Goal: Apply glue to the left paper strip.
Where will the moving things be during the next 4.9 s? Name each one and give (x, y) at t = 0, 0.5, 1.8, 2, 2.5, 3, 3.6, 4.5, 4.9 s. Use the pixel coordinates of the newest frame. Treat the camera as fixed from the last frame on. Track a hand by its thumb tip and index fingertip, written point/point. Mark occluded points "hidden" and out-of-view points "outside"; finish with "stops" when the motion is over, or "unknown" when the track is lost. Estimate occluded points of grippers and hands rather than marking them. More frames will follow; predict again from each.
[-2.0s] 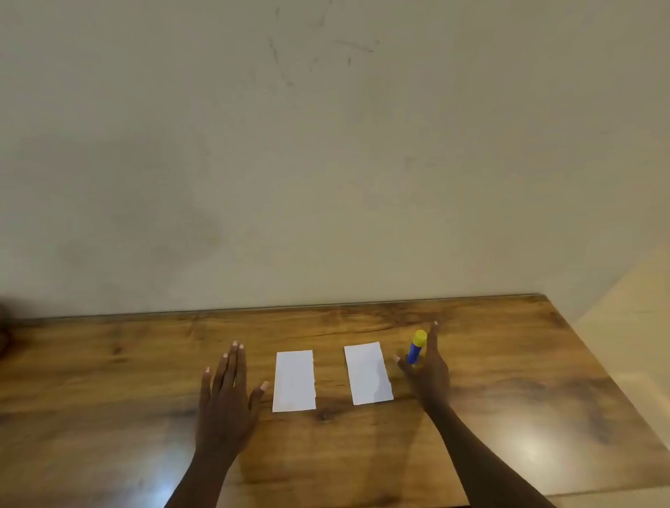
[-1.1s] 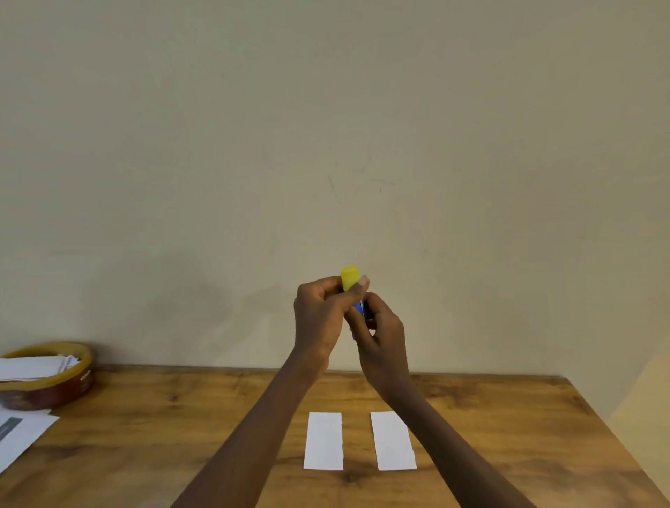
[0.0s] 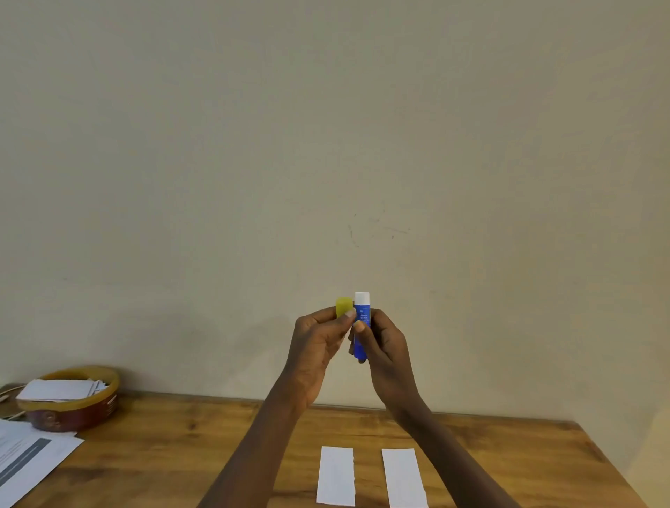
blue glue stick: (362, 325) (351, 332) (358, 333) (356, 336) (359, 332) (356, 340) (364, 329) stops
yellow glue stick cap: (344, 307) (325, 314) (333, 310) (332, 314) (336, 309) (333, 314) (341, 304) stops
left hand: (351, 311)/(360, 306) (351, 312)/(360, 309) (357, 310)/(364, 308) (355, 314)/(361, 312) (358, 311)/(364, 308) (356, 316)/(361, 312) (362, 304)/(367, 302) (365, 303)/(371, 303) (368, 304)/(374, 304)
right hand: (353, 322)/(349, 321) (327, 352)/(359, 329) (346, 358)/(363, 341) (355, 357)/(360, 354) (357, 354)/(354, 359) (366, 352)/(344, 366) (355, 350)/(359, 349) (359, 345)/(366, 340) (358, 347)/(367, 341)

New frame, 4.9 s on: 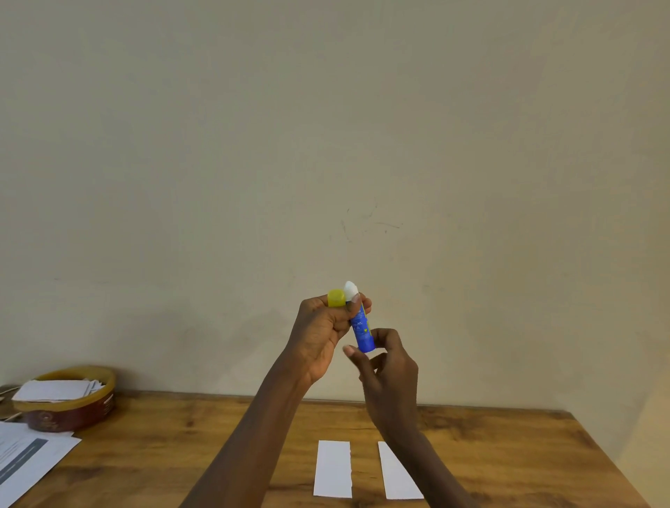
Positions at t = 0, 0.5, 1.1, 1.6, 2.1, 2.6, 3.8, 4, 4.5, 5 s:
blue glue stick: (360, 319) (357, 315) (359, 319) (358, 320) (354, 336) (352, 406) (338, 434) (338, 443) (328, 453) (346, 441)
yellow glue stick cap: (336, 299) (333, 295) (337, 299) (335, 302) (332, 320) (312, 412) (319, 502) stops
left hand: (359, 297)/(365, 297) (356, 293)/(364, 294) (360, 298)/(367, 302) (357, 301)/(365, 301) (353, 319)/(359, 319) (328, 416)/(328, 410) (319, 501)/(317, 468) stops
right hand: (350, 340)/(359, 334) (362, 335)/(355, 334) (351, 343)/(357, 339) (365, 339)/(359, 337) (370, 347)/(369, 333) (344, 418)/(345, 396) (333, 433)/(332, 429) (325, 445)/(327, 441) (317, 457)/(320, 451) (335, 438)/(341, 436)

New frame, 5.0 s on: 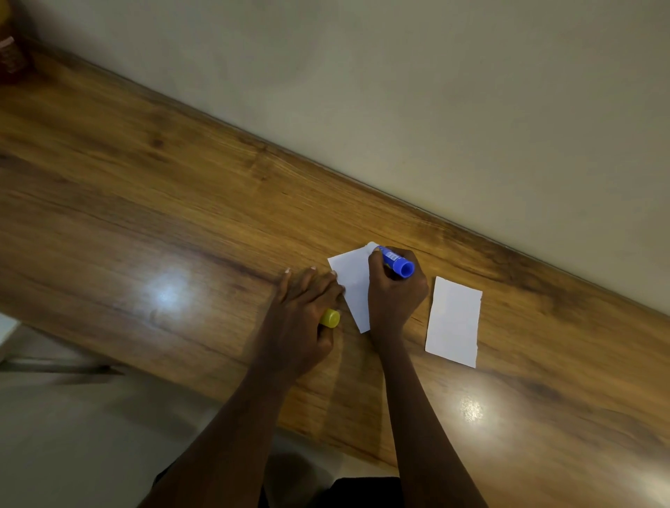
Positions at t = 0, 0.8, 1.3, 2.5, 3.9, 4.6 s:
blue glue stick: (394, 261) (372, 263) (364, 270) (360, 270) (368, 252) (358, 259)
white paper strip: (358, 285) (348, 276) (343, 277) (348, 278) (356, 280) (345, 273)
right hand: (378, 251)/(388, 251) (356, 283)/(357, 254) (348, 267)/(356, 261) (349, 267)/(356, 256) (368, 285)/(353, 244) (344, 257)/(354, 253)

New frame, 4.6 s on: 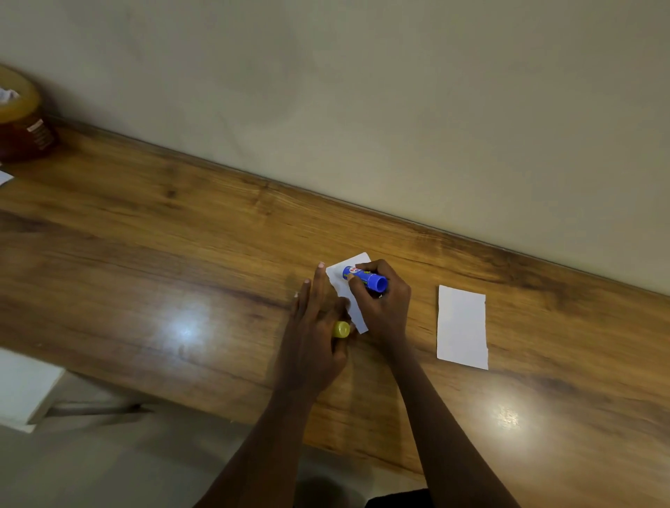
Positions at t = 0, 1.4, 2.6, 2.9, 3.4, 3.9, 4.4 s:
blue glue stick: (363, 278) (381, 281) (368, 281) (352, 286) (366, 282) (396, 273) (399, 273)
white paper strip: (353, 291) (355, 287) (356, 289) (367, 274) (354, 287) stops
right hand: (350, 277)/(359, 272) (361, 291)/(379, 268) (356, 285)/(361, 279) (339, 289)/(340, 280) (351, 281)/(355, 276) (383, 268)/(392, 263) (373, 280)/(391, 263)

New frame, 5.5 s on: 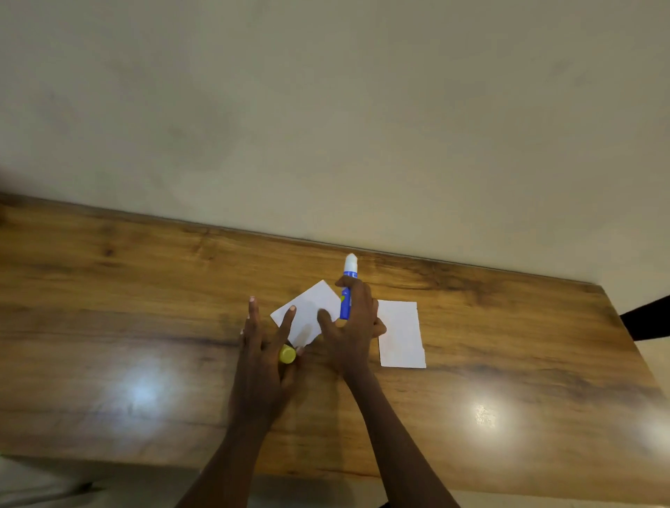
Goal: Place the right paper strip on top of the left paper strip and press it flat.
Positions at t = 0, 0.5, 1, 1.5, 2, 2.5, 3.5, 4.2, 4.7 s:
blue glue stick: (349, 287) (486, 346) (591, 356) (544, 371) (525, 372) (520, 370) (532, 372) stops
yellow glue stick cap: (287, 355) (364, 357) (457, 359) (479, 377) (475, 376) (477, 379) (483, 380) stops
white paper strip: (401, 334) (401, 334) (401, 334) (401, 334) (401, 334) (401, 334) (399, 332) (406, 322) (392, 311)
right hand: (311, 310)/(332, 283) (476, 345)/(506, 324) (565, 353)/(591, 343) (524, 383)/(543, 376) (511, 388)/(520, 373) (505, 385)/(514, 358) (401, 351)/(431, 335) (417, 340)/(420, 330) (408, 312)/(403, 298)

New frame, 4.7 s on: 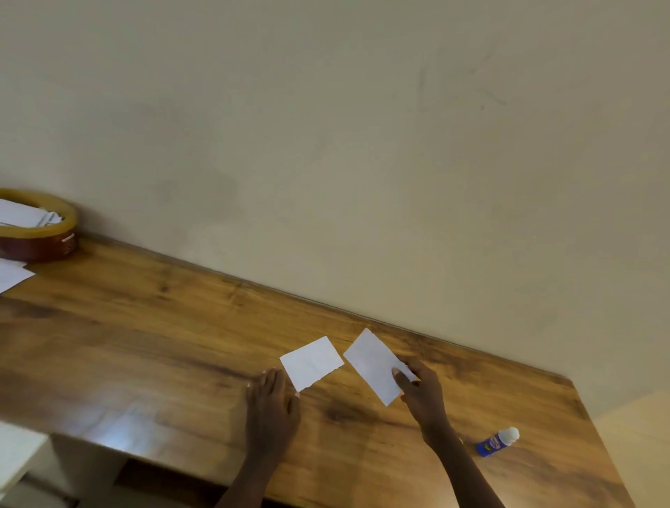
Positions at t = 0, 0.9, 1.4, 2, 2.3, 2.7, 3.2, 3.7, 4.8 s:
white paper strip: (379, 366) (312, 360) (310, 361) (307, 364) (303, 363) (312, 361) (313, 358) (318, 362) (325, 398)
left hand: (290, 397)/(279, 378) (292, 393)/(280, 365) (296, 401)/(280, 374) (297, 408)/(285, 372) (297, 409)/(287, 378) (297, 399)/(288, 373) (297, 396)/(289, 370) (298, 388)/(289, 357) (297, 393)/(287, 367)
right hand: (392, 368)/(389, 355) (325, 340)/(318, 333) (317, 346)/(317, 334) (323, 349)/(316, 342) (307, 363)/(299, 347) (338, 356)/(335, 334) (302, 415)/(296, 394) (305, 394)/(299, 381) (323, 380)/(338, 382)

